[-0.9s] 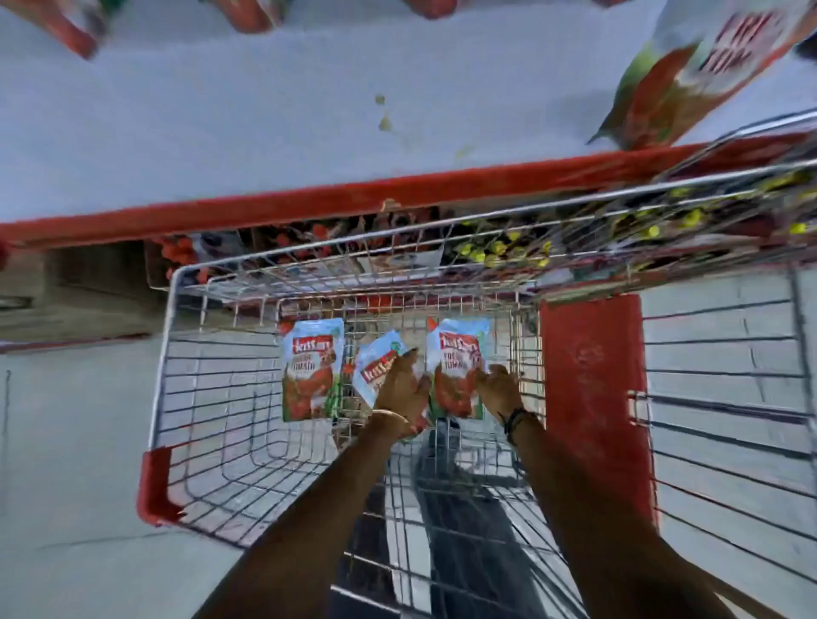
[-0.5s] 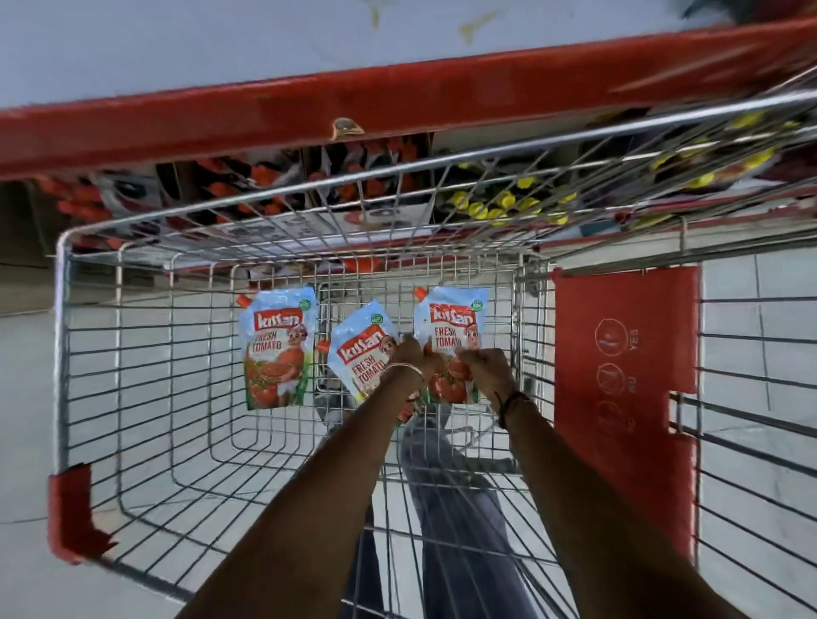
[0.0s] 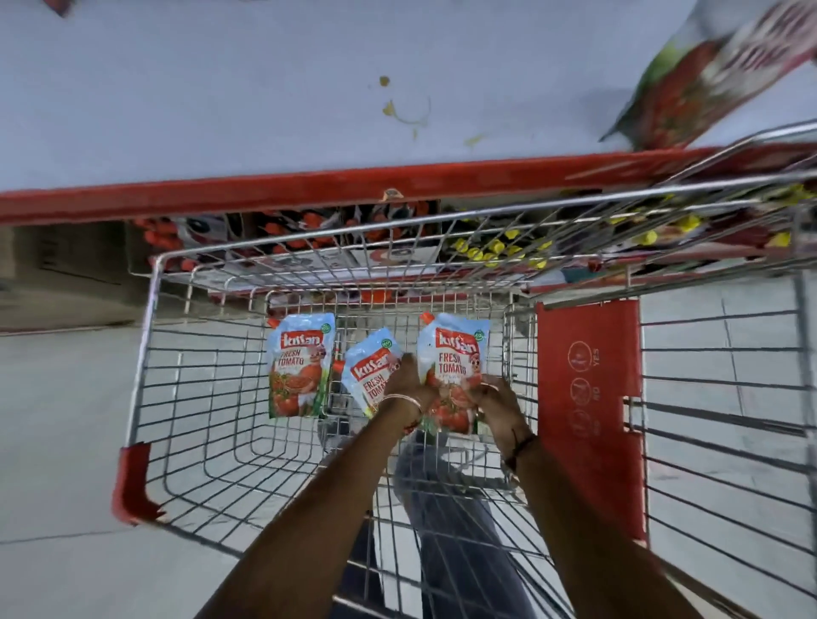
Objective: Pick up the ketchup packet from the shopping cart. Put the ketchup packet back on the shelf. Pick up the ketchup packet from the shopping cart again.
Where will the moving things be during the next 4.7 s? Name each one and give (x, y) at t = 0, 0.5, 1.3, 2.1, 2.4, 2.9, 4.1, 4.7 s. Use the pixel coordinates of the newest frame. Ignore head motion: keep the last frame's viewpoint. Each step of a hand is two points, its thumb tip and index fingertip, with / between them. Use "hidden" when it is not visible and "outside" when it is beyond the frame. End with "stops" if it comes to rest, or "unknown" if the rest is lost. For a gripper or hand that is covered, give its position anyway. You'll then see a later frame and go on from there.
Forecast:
Kissan ketchup pouch: (453, 370) (456, 339) (490, 37) (513, 71) stops
Kissan ketchup pouch: (375, 375) (375, 375) (375, 375) (375, 375) (375, 375) (381, 383) (268, 206) (248, 68)
left hand: (437, 385)/(425, 367) (430, 392)/(400, 356) (454, 62)/outside (400, 148)/(358, 82) (371, 354)/(351, 335) (370, 397)/(363, 398) (178, 270)/(97, 249) (126, 76)/(27, 23)
right hand: (460, 386)/(457, 391) (473, 388)/(489, 359) (534, 40)/outside (531, 148)/(585, 95) (436, 352)/(437, 336) (397, 392)/(402, 391) (296, 261)/(307, 236) (259, 88)/(288, 86)

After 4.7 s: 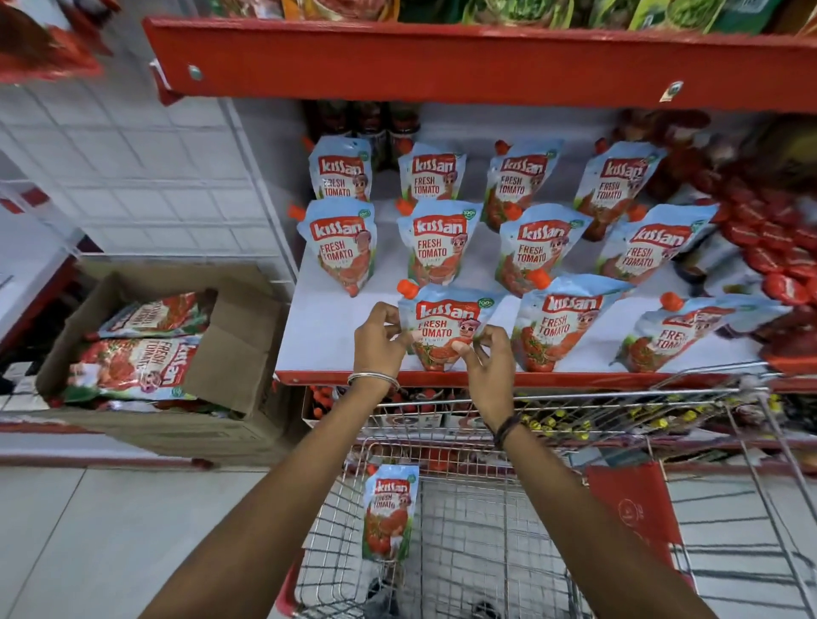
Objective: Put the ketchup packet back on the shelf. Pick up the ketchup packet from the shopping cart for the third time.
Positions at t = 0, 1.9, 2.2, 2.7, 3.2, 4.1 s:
Kissan ketchup pouch: (388, 512) (397, 503) (392, 485) (346, 415) (333, 323) (330, 326)
left hand: (416, 336)/(399, 323) (384, 516)/(377, 515) (382, 497)/(369, 498) (322, 437)/(313, 425) (310, 335)/(300, 325) (286, 336)/(270, 318)
right hand: (460, 340)/(472, 341) (404, 514)/(407, 518) (404, 495)/(414, 492) (364, 424)/(379, 410) (350, 326)/(370, 316) (365, 371)/(384, 350)

